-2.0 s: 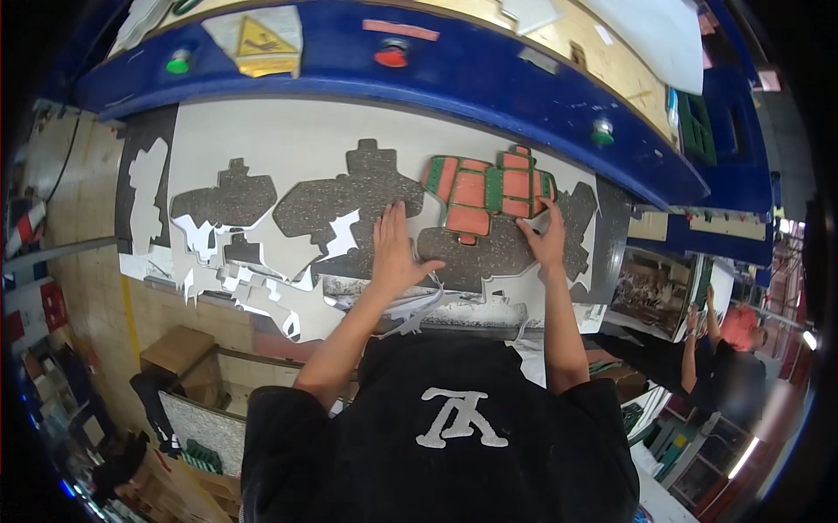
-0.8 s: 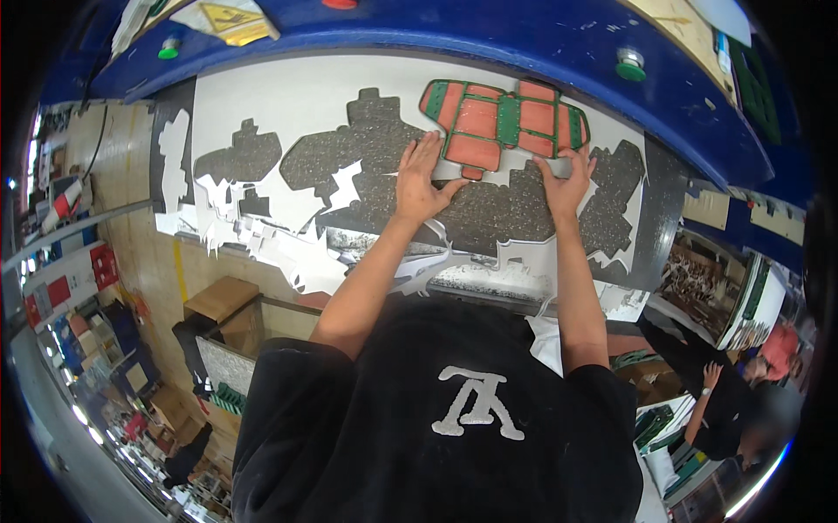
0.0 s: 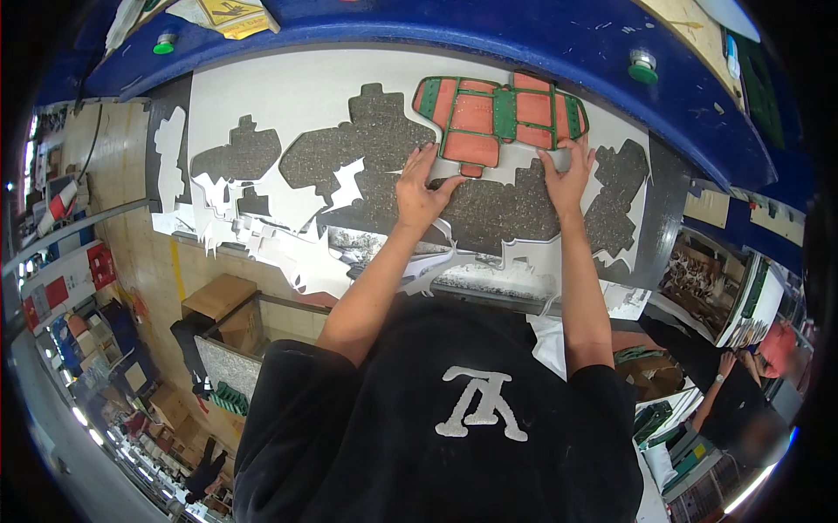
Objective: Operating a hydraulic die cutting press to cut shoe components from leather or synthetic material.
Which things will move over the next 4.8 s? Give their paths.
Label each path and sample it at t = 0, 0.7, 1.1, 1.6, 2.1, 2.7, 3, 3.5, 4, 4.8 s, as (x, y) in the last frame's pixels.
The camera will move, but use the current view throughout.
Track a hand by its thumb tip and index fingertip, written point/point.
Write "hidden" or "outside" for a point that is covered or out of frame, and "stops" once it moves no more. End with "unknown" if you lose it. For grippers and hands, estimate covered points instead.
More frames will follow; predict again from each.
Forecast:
left hand: (463, 177)/(437, 146) (461, 180)/(434, 148) (460, 181)/(431, 149) (461, 179)/(433, 147) (465, 182)/(433, 146) (416, 119)/(376, 96) (452, 184)/(421, 130) (442, 143)/(414, 107) (466, 168)/(414, 111) (461, 163)/(411, 110)
right hand: (541, 150)/(558, 144) (539, 151)/(557, 143) (539, 149)/(554, 141) (540, 150)/(556, 142) (535, 149)/(556, 142) (492, 219)/(513, 204) (516, 197)/(535, 181) (538, 165)/(560, 165) (540, 159)/(557, 158) (543, 161)/(561, 158)

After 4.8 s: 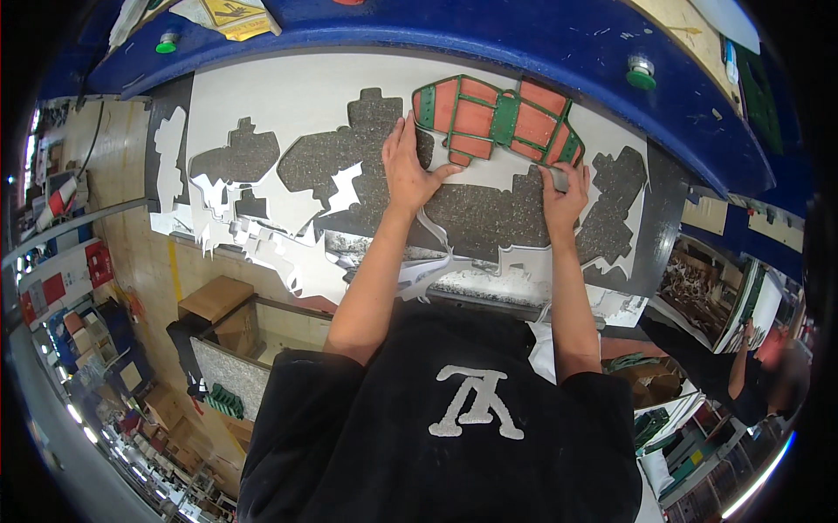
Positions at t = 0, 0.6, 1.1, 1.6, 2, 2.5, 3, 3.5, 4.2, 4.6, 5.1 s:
left hand: (460, 169)/(411, 115) (456, 168)/(408, 114) (456, 170)/(410, 115) (457, 168)/(407, 113) (456, 168)/(409, 114) (456, 168)/(408, 113) (458, 167)/(410, 112) (456, 170)/(408, 115) (435, 169)/(393, 117) (438, 174)/(384, 127) (451, 180)/(403, 128)
right hand: (542, 168)/(559, 166) (540, 165)/(556, 164) (544, 167)/(557, 165) (544, 167)/(560, 165) (544, 167)/(559, 166) (542, 167)/(557, 164) (544, 166)/(561, 165) (543, 166)/(561, 164) (539, 170)/(556, 166) (550, 188)/(568, 189) (551, 202)/(563, 201)

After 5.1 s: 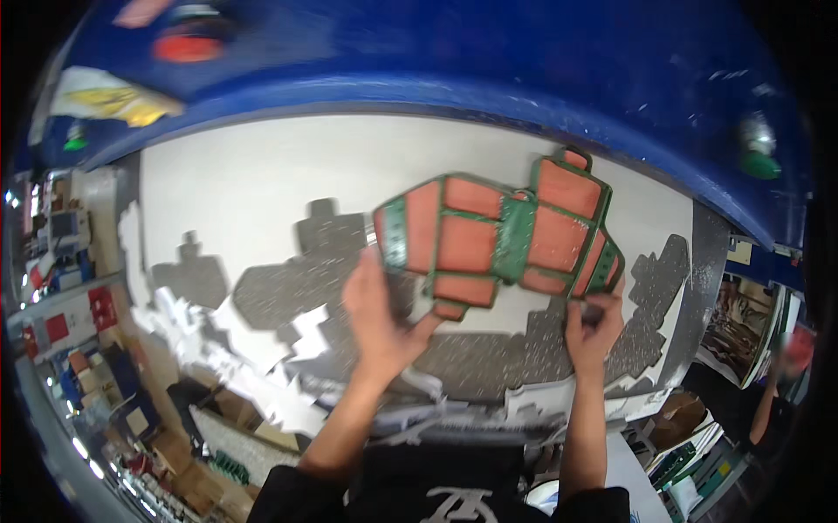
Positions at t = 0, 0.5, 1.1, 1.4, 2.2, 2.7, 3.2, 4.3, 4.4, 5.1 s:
green cutting die with orange foam pads: (512, 238) (503, 229) (502, 223) (508, 226) (505, 223) (500, 225) (510, 224) (511, 231) (512, 229) (522, 228)
left hand: (443, 311)/(370, 253) (438, 301)/(375, 244) (441, 297)/(374, 239) (448, 301)/(379, 240) (445, 297)/(380, 237) (436, 296)/(367, 241) (444, 313)/(383, 241) (445, 298)/(370, 242) (450, 298)/(376, 237) (463, 304)/(386, 235)
right hand: (570, 307)/(586, 305) (559, 284)/(580, 280) (554, 278)/(580, 274) (559, 277)/(584, 277) (556, 277)/(582, 276) (551, 278)/(599, 248) unknown

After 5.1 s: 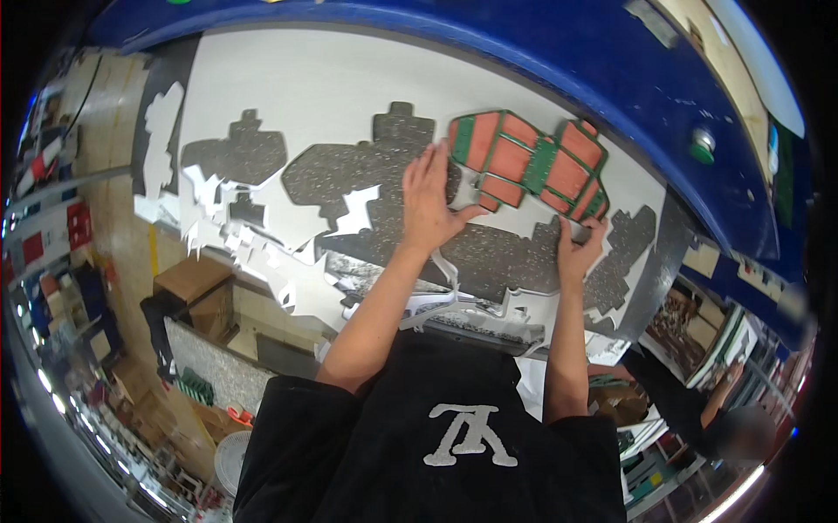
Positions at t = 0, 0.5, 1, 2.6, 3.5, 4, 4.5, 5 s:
green cutting die with orange foam pads: (537, 166) (532, 162) (515, 169) (527, 164) stops
left hand: (485, 210)/(442, 142) (490, 210)/(440, 135) (455, 231)/(428, 146) (458, 203)/(431, 136) stops
right hand: (562, 219)/(581, 222) (548, 217)/(596, 190) (544, 236)/(578, 227) (557, 211)/(572, 205) (558, 213)/(573, 207) (558, 211)/(574, 206) (558, 211)/(573, 205) (556, 207)/(574, 200)

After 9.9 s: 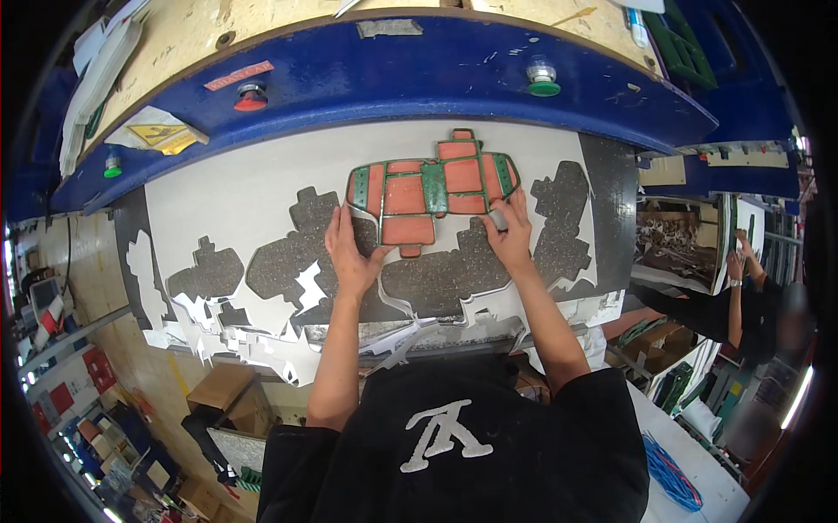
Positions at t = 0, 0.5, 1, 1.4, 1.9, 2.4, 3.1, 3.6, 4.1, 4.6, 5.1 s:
dark sliding press table: (367, 241) (367, 241) (367, 241) (367, 241) (367, 241) (367, 241) (367, 241) (385, 214) (378, 222) (369, 216) (349, 213)
right hand: (484, 215)/(494, 203) (485, 215)/(495, 201) (484, 212)/(494, 198) (481, 214)/(496, 194) (490, 211)/(505, 198) (489, 211)/(503, 198) (471, 279)/(480, 270) (459, 346)/(457, 330) (464, 338)/(459, 328) (465, 335)/(464, 322) (469, 317)/(465, 311)

